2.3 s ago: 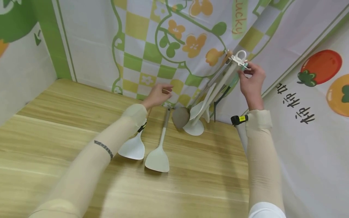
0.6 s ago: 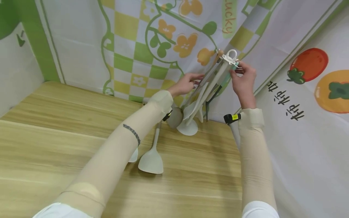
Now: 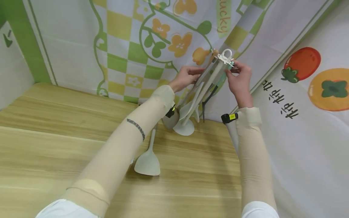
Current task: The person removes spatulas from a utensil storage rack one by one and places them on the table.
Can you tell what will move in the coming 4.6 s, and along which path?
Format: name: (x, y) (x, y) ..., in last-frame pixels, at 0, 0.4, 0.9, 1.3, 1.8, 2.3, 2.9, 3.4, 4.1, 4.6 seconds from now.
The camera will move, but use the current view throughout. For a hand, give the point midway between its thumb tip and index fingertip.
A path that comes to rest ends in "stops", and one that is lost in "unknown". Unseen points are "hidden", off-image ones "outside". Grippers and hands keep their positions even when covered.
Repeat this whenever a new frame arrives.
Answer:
white spatula with wooden handle: (195, 96) (195, 94) (194, 93) (194, 91) (194, 89) (196, 89) (195, 86) (188, 85) (175, 87) (168, 89)
left hand: (197, 73) (198, 75) (198, 74) (198, 72) (197, 70) (200, 72) (197, 70) (192, 67) (180, 62) (172, 62)

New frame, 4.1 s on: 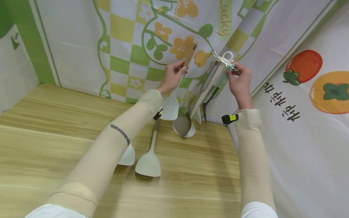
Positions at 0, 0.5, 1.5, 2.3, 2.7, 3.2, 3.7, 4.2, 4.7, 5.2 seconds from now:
white spatula with wooden handle: (177, 88) (167, 92) (135, 96) (110, 107) (95, 115) (83, 121) (80, 127) (87, 129) (91, 133) (102, 135)
left hand: (182, 64) (174, 64) (149, 65) (133, 69) (126, 76) (119, 81) (117, 89) (118, 93) (114, 100) (113, 105)

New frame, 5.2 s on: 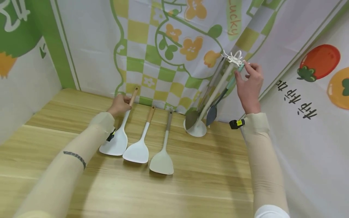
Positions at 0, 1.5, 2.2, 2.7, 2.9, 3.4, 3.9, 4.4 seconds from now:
white spatula with wooden handle: (123, 125) (127, 126) (130, 124) (136, 117) stops
left hand: (128, 104) (129, 111) (128, 112) (133, 101) (142, 96) (164, 86) (180, 81) (194, 81)

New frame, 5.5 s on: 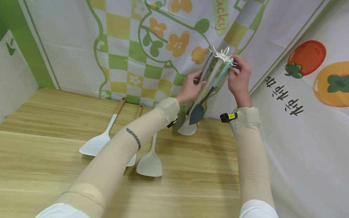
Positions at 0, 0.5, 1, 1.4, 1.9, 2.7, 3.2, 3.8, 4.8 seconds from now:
stainless steel spatula: (193, 94) (190, 92) (179, 92) (171, 96) (163, 95) (140, 99) (130, 98) (114, 96) (85, 96)
left hand: (199, 76) (196, 72) (187, 69) (176, 72) (168, 69) (148, 67) (138, 65) (122, 60) (93, 57)

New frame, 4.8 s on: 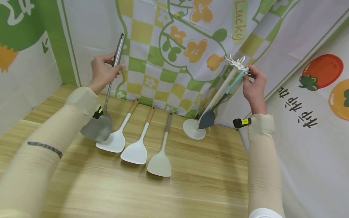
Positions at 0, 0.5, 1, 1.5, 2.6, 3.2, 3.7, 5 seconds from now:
stainless steel spatula: (109, 94) (100, 95) (96, 99) (96, 104) (93, 112) (90, 116) (90, 119) (88, 124)
left hand: (117, 60) (111, 62) (107, 67) (108, 73) (106, 85) (106, 90) (107, 98) (102, 105)

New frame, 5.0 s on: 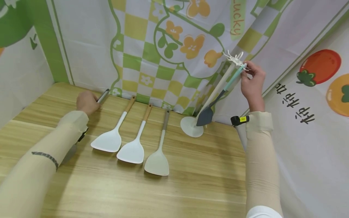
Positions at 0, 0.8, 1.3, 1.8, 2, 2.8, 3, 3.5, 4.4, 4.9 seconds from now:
stainless steel spatula: (82, 124) (81, 125) (77, 131) stops
left hand: (96, 104) (96, 108) (104, 98) (123, 91) (131, 88) (188, 75) (195, 67) (213, 57) (217, 65) (217, 63)
right hand: (235, 68) (234, 68) (235, 66) (240, 67) (239, 71) (227, 89) (226, 92) (226, 88) (224, 84) (225, 83)

